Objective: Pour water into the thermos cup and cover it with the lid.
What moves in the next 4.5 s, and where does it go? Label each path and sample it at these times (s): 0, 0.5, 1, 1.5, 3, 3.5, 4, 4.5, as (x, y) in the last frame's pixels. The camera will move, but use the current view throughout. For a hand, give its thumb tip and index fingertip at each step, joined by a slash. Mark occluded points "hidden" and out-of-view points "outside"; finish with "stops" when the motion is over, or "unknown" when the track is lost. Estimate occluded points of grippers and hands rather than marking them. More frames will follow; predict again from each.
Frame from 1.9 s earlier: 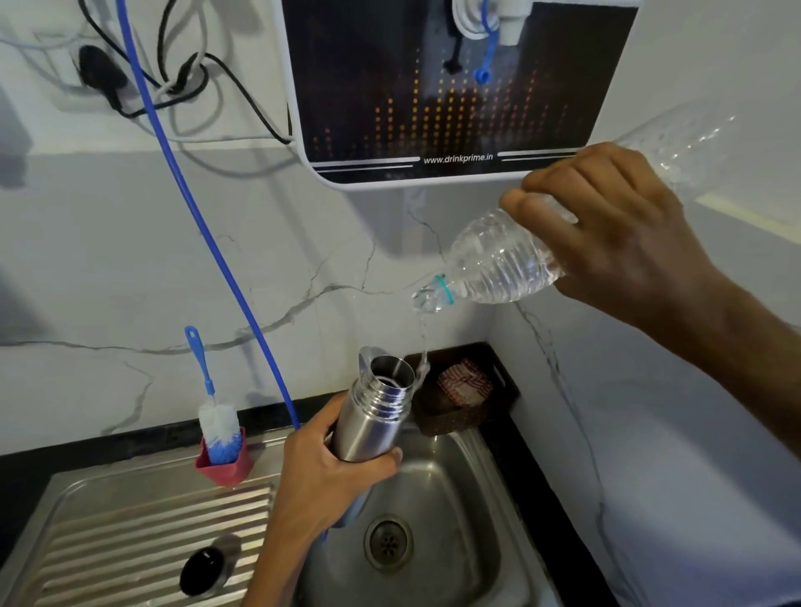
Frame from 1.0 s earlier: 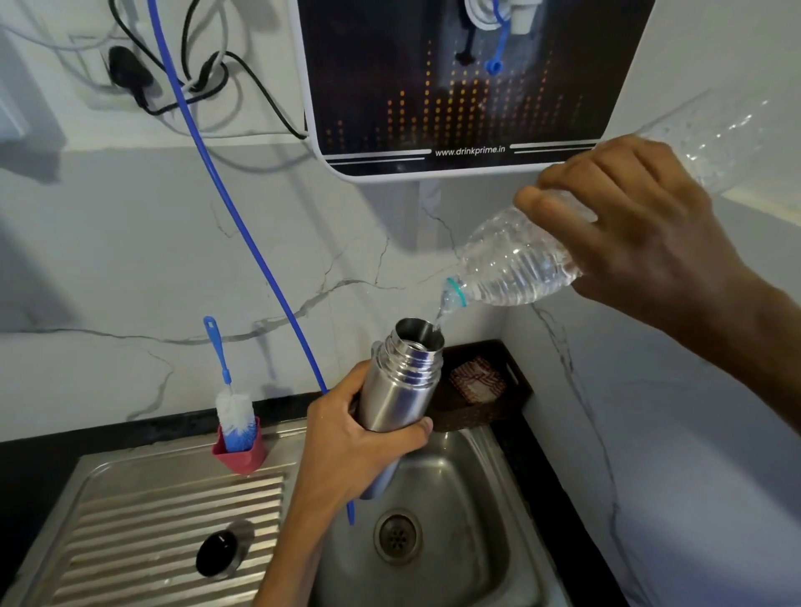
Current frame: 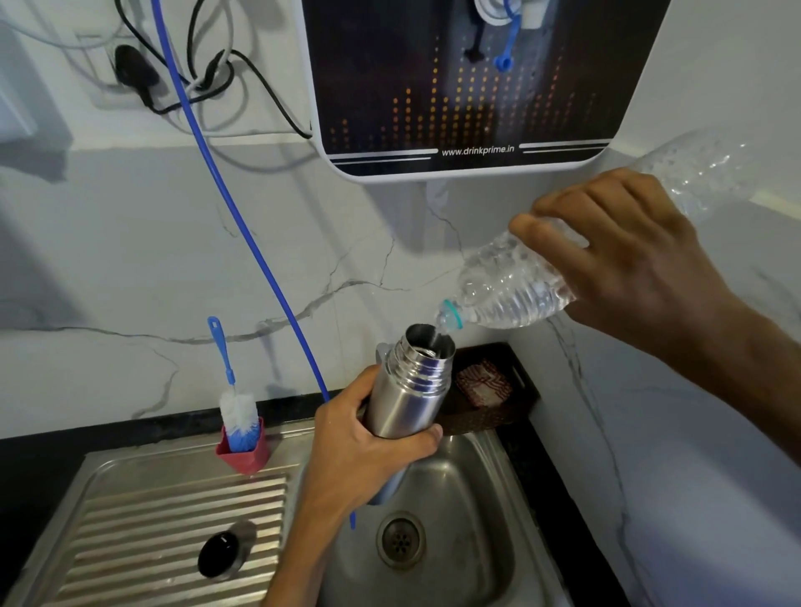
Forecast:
clear plastic water bottle: (584, 237) (554, 288) (488, 396) (369, 521) (124, 451) (135, 456) stops
steel thermos body: (404, 405) (403, 413) (390, 419) (242, 532) outside outside outside outside
left hand: (441, 438)/(413, 384) (437, 444)/(412, 389) (426, 452)/(393, 395) (271, 561)/(241, 516) outside outside outside outside
right hand: (576, 235)/(532, 214) (545, 292)/(523, 243) (456, 432)/(467, 367) (332, 584)/(350, 497) (76, 472)/(125, 424) (194, 404)/(198, 401) (216, 420)/(221, 411) (222, 416)/(221, 405)

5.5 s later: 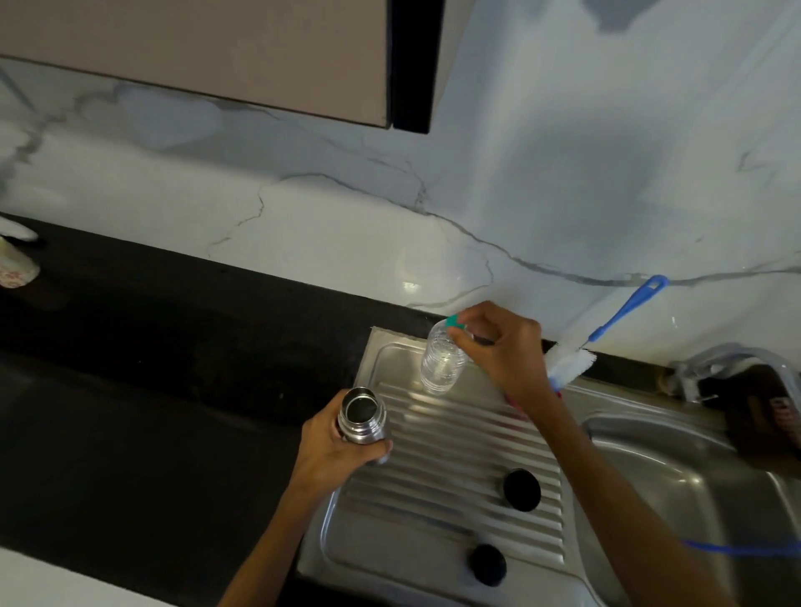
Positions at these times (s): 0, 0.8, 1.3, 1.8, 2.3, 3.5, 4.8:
steel thermos body: (365, 424) (353, 431) (355, 432) (359, 429) (361, 427) (383, 449) (419, 542)
black thermos stopper: (487, 564) (487, 564) (487, 564) (487, 564) (487, 564) (487, 564) (542, 548)
left hand: (388, 462)/(373, 411) (379, 460)/(361, 409) (379, 462)/(361, 410) (378, 457)/(360, 407) (382, 456)/(364, 407) (407, 482)/(392, 429) (444, 585)/(427, 518)
right hand: (453, 334)/(463, 322) (453, 336)/(462, 315) (446, 338)/(453, 323) (441, 333)/(449, 323) (449, 339)/(448, 320) (531, 462)/(532, 463) (557, 537)/(525, 531)

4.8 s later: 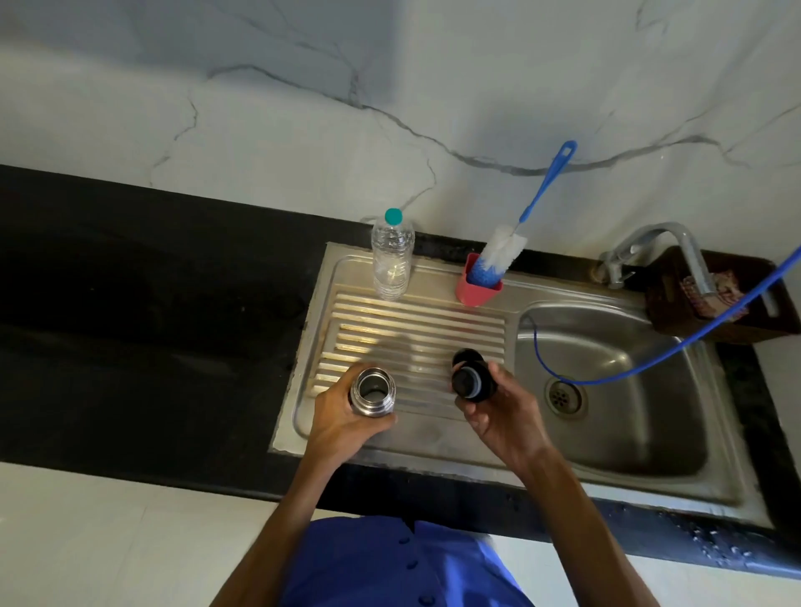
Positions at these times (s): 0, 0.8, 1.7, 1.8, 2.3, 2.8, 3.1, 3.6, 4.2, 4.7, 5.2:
steel thermos body: (373, 395) (410, 414) (405, 420) (409, 412) (419, 376) (425, 368) (420, 362) (423, 386) (388, 369) (387, 370) (381, 373)
black thermos stopper: (473, 382) (446, 409) (427, 408) (432, 406) (462, 343) (468, 341) (476, 346) (456, 373) (390, 338) (389, 352) hidden
steel thermos lid cup with black interior: (467, 359) (467, 359) (467, 359) (467, 359) hidden hidden hidden hidden (467, 365) (445, 313) (387, 350)
left hand: (396, 426)/(379, 377) (434, 443)/(428, 387) (453, 447)/(443, 402) (454, 441)/(448, 392) (464, 372)/(449, 336) (476, 381)/(458, 342) (468, 388)/(460, 334) (451, 409)/(452, 361) (410, 377)/(399, 340) (415, 379)/(402, 342) (398, 384)/(391, 360)
right hand: (482, 366)/(460, 372) (443, 437)/(446, 385) (404, 407)/(441, 385) (406, 424)/(431, 382) (454, 321)/(473, 340) (451, 317)/(464, 324) (461, 327)/(477, 334) (431, 369)/(444, 363) (472, 382)/(471, 340) (433, 318)/(441, 275) (386, 373)/(377, 365)

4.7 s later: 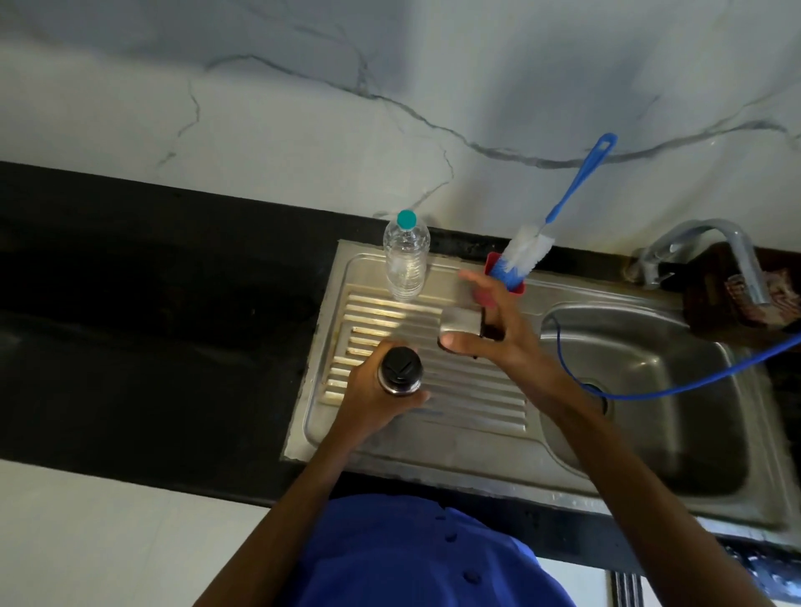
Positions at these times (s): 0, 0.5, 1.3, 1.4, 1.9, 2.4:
steel thermos lid cup with black interior: (461, 330) (398, 365) (396, 374) (395, 375) (410, 380) (410, 380)
left hand: (428, 396)/(414, 356) (410, 398)/(403, 372) (426, 410)/(411, 369) (423, 414)/(408, 372) (388, 407)/(363, 314) (420, 273)/(397, 210)
right hand: (447, 339)/(456, 290) (396, 393)/(387, 383) (365, 379)/(384, 336) (374, 396)/(382, 361) (422, 302)/(441, 283) (415, 237)/(402, 216)

